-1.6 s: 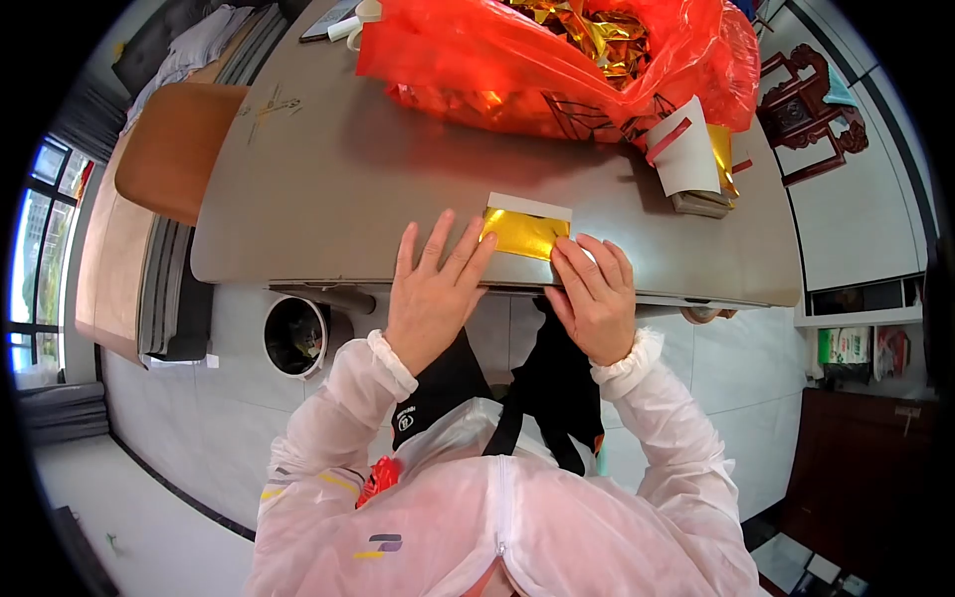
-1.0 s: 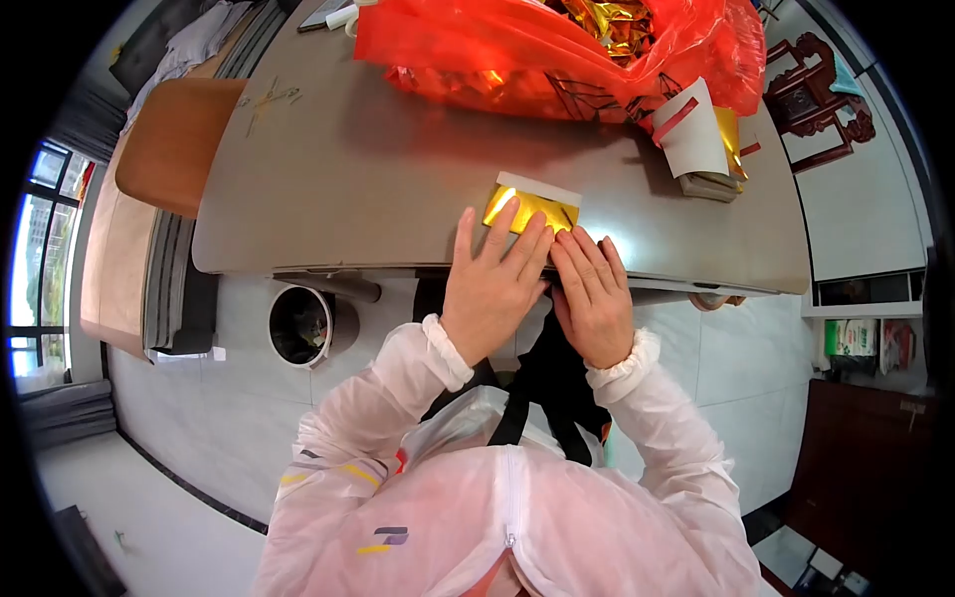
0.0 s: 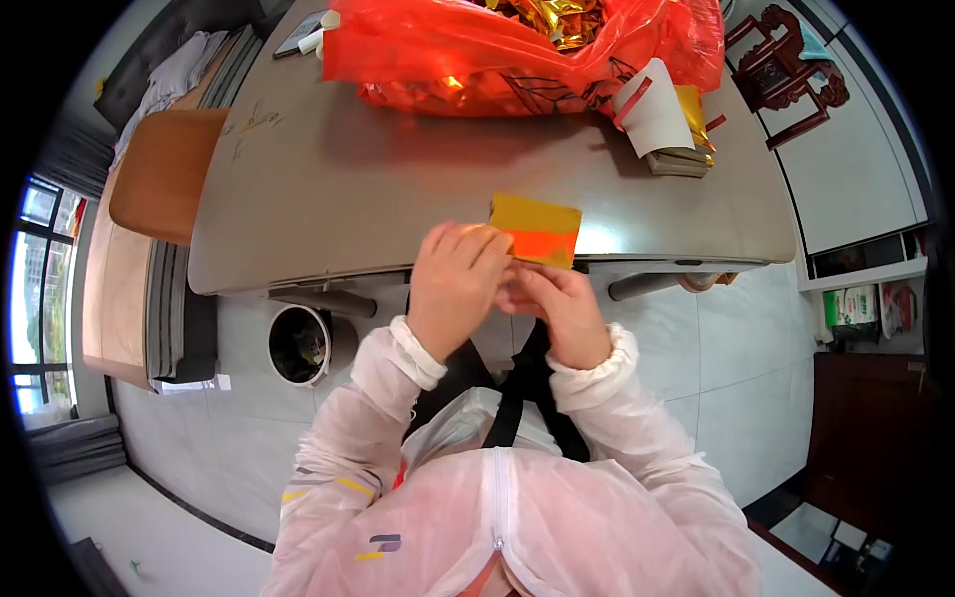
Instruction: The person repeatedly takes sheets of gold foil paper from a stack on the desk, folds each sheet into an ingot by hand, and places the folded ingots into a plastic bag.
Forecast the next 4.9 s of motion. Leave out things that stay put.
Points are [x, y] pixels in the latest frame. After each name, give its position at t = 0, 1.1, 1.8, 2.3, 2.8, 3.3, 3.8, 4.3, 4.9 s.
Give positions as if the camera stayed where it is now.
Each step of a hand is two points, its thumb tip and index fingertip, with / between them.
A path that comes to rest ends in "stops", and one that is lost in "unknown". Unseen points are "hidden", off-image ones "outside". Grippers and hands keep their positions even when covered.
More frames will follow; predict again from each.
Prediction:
gold foil paper sheet: [534, 231] [511, 226] [513, 220] [512, 219] [514, 219] [507, 210] [510, 216] [510, 220] [507, 228]
left hand: [502, 261]/[507, 237] [494, 262]/[490, 232] [490, 230]/[492, 200] [497, 216]/[490, 198] [488, 205]/[486, 180] [514, 266]/[513, 214] [535, 268]/[530, 206] [488, 269]/[482, 207] [467, 285]/[461, 228]
right hand: [525, 271]/[509, 262] [536, 261]/[536, 227] [534, 234]/[537, 215] [535, 223]/[539, 211] [545, 213]/[546, 204] [524, 251]/[520, 211] [557, 257]/[550, 213] [550, 260]/[542, 213] [548, 259]/[543, 230]

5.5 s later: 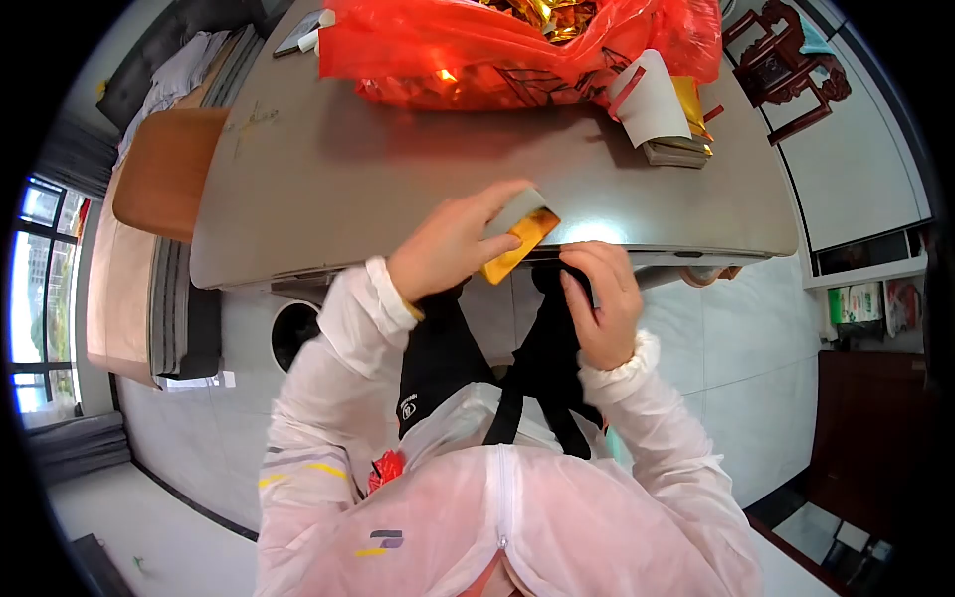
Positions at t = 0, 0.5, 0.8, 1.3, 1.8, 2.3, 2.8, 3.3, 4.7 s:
gold foil paper sheet: [519, 234] [505, 215] [497, 219] [491, 218] [498, 213] [497, 215] [501, 214] [499, 220] [486, 215]
left hand: [512, 241]/[525, 179] [493, 256]/[507, 230] [487, 268]/[506, 237] [483, 270]/[510, 238] [499, 263]/[521, 231] [486, 268]/[511, 239] [471, 268]/[490, 238] [461, 246]/[469, 235] [455, 213]/[457, 197]
right hand: [567, 277]/[566, 253] [539, 252]/[528, 223] [538, 236]/[537, 225] [524, 221]/[535, 218] [561, 242]/[547, 220] [534, 267]/[532, 222] [520, 269]/[505, 227] [522, 264]/[502, 235] [505, 255]/[487, 232]

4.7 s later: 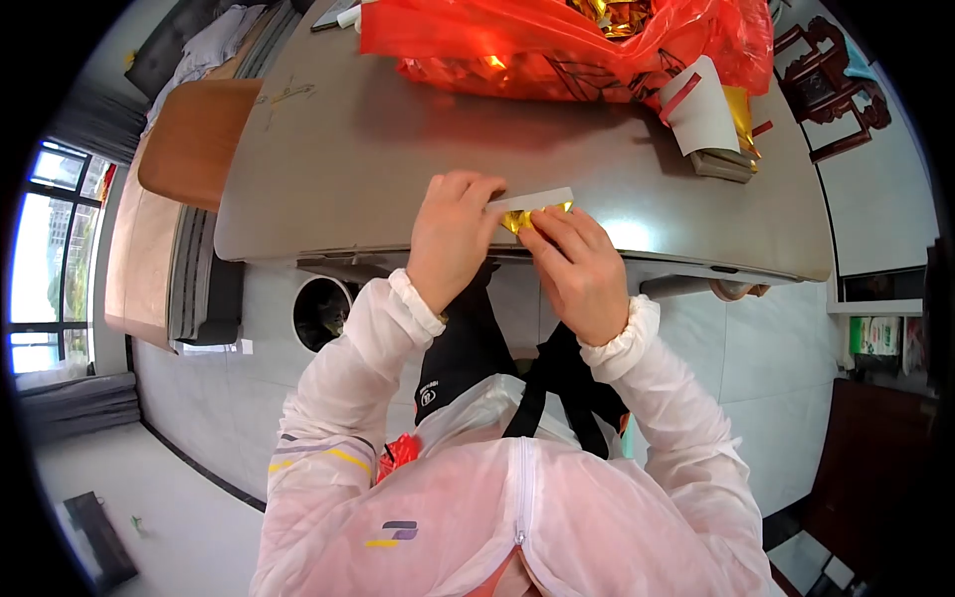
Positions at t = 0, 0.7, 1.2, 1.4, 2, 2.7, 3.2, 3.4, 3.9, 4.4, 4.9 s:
gold foil paper sheet: [528, 210] [532, 218] [537, 227] [542, 228] [558, 247] [563, 251] [561, 250] [558, 250] [561, 260] [559, 264] [546, 276]
left hand: [496, 205]/[499, 188] [514, 210]/[507, 196] [514, 256]/[520, 219] [524, 253]/[527, 214] [531, 248]/[533, 262] [541, 248]/[546, 278] [543, 256]/[531, 252] [549, 264]/[537, 237] [527, 262]/[547, 238] [526, 255]/[543, 233] [516, 263]/[527, 241]
right hand: [544, 254]/[529, 229] [560, 208]/[559, 196] [577, 238]/[566, 212] [558, 253]/[553, 209] [576, 258]/[569, 242] [577, 269]/[566, 254] [590, 256]/[592, 242] [584, 260]/[593, 261] [580, 265]/[593, 271] [581, 262]/[597, 275] [566, 272]/[586, 277]

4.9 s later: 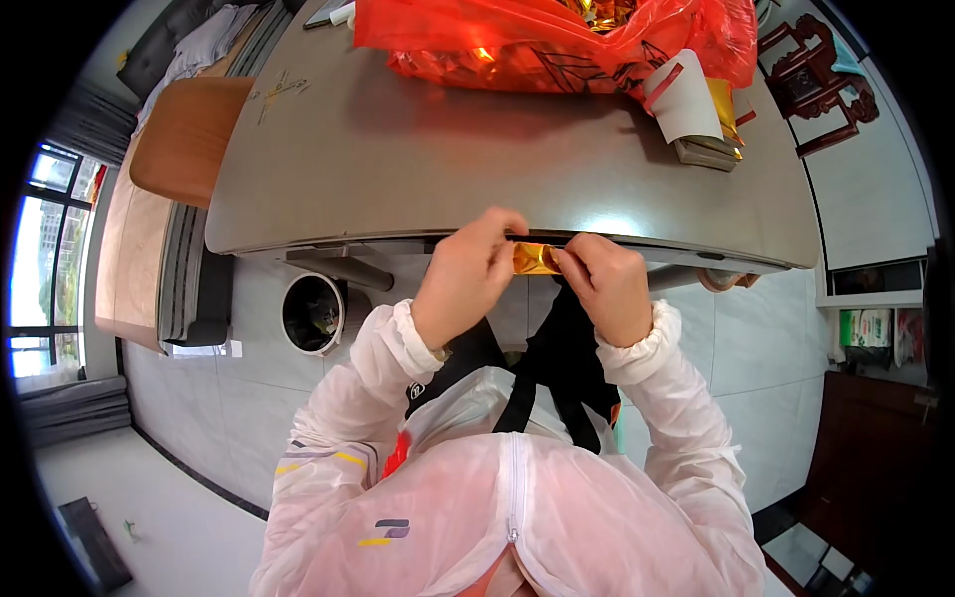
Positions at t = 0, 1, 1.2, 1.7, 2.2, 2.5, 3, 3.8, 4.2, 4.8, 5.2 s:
gold foil paper sheet: hidden hidden hidden hidden [549, 188] [514, 203] [510, 181] stops
left hand: [505, 245]/[515, 224] [405, 165]/[421, 155] [411, 166]/[426, 155] [415, 174]/[429, 161] [532, 255]/[550, 198] [493, 241]/[506, 221] [499, 222]/[498, 172] [515, 264]/[533, 204] [514, 263]/[532, 206] [463, 248]/[474, 204] [456, 247]/[467, 203]
right hand: [554, 255]/[574, 260] [675, 44]/[677, 28] [699, 139]/[683, 89] [698, 156]/[690, 128] [561, 238]/[559, 219] [553, 245]/[552, 230] [534, 174]/[548, 171] [546, 180]/[545, 166] [548, 182]/[547, 169] [541, 250]/[532, 204] [554, 246]/[540, 210]

